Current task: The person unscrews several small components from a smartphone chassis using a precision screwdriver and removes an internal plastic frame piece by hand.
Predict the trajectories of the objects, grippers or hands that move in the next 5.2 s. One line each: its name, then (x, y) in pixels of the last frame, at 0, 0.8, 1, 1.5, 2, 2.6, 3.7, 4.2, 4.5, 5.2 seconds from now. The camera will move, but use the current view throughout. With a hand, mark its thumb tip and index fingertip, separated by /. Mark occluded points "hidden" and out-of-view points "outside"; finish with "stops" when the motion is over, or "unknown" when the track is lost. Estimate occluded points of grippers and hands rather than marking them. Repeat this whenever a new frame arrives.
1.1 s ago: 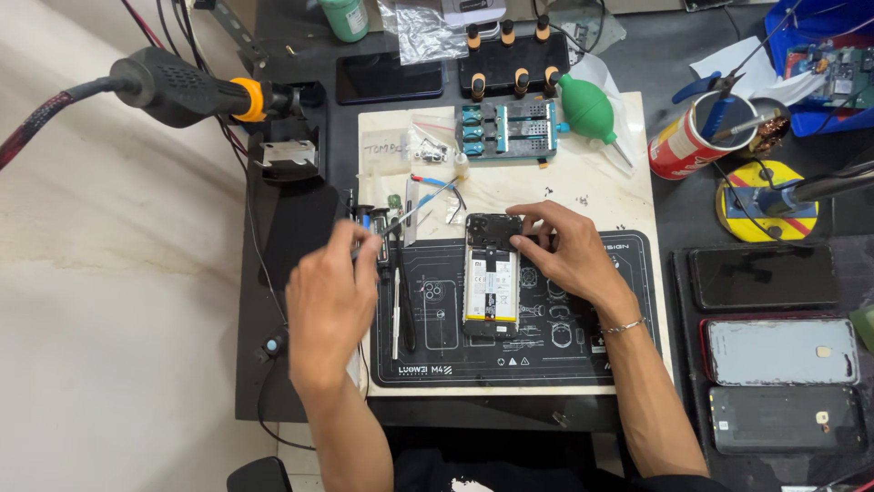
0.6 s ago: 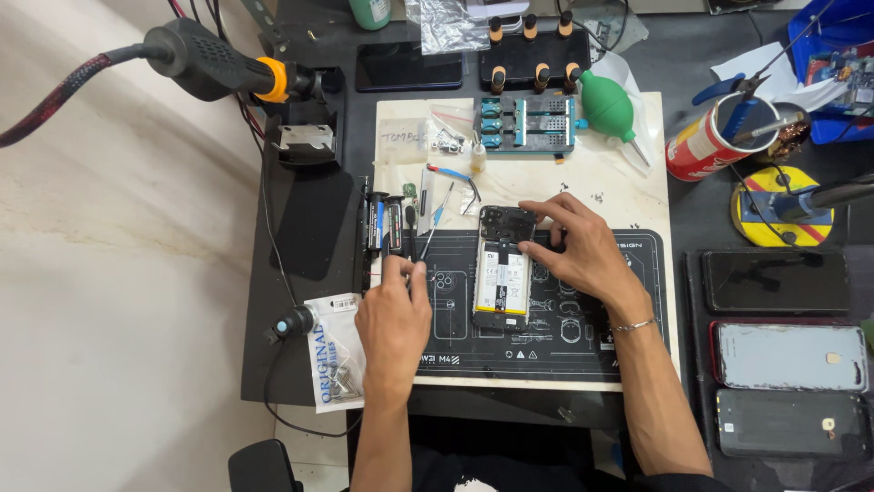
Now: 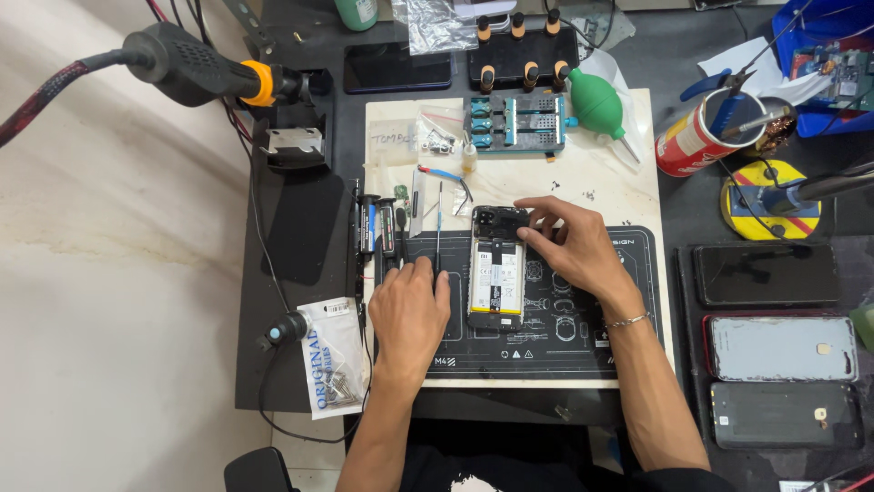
black plastic phone frame piece: (501, 223) (507, 221) (506, 221) (516, 212) (510, 214) (548, 251) (791, 416) (816, 441) (826, 444) (828, 430)
left hand: (443, 274)/(428, 281) (488, 224)/(487, 202) (486, 217)/(486, 204) (492, 211)/(491, 201) (489, 216)/(484, 200) (541, 224)/(552, 209) (846, 406)/(862, 401) outside outside outside
right hand: (519, 233)/(515, 202) (529, 219)/(523, 195) (530, 221)/(521, 195) (537, 198)/(532, 205) (537, 223)/(536, 185) (573, 259)/(567, 207) (828, 457)/(853, 446) (845, 479)/(871, 473) (848, 478)/outside (862, 477)/outside

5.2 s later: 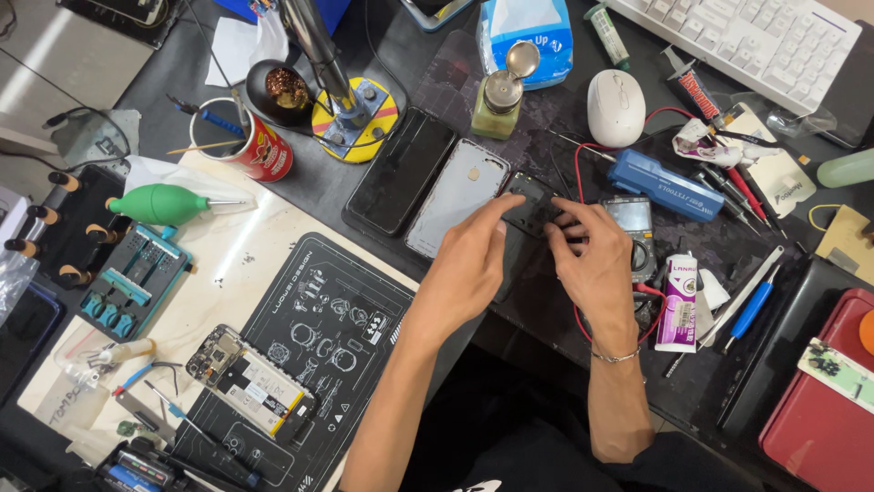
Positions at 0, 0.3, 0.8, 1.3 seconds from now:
left hand: (500, 225)/(517, 200) (444, 229)/(451, 212) (248, 321)/(260, 323) (174, 395)/(171, 386)
right hand: (549, 227)/(553, 200) (533, 216)/(532, 219) (381, 261)/(382, 268) (263, 363)/(237, 339)

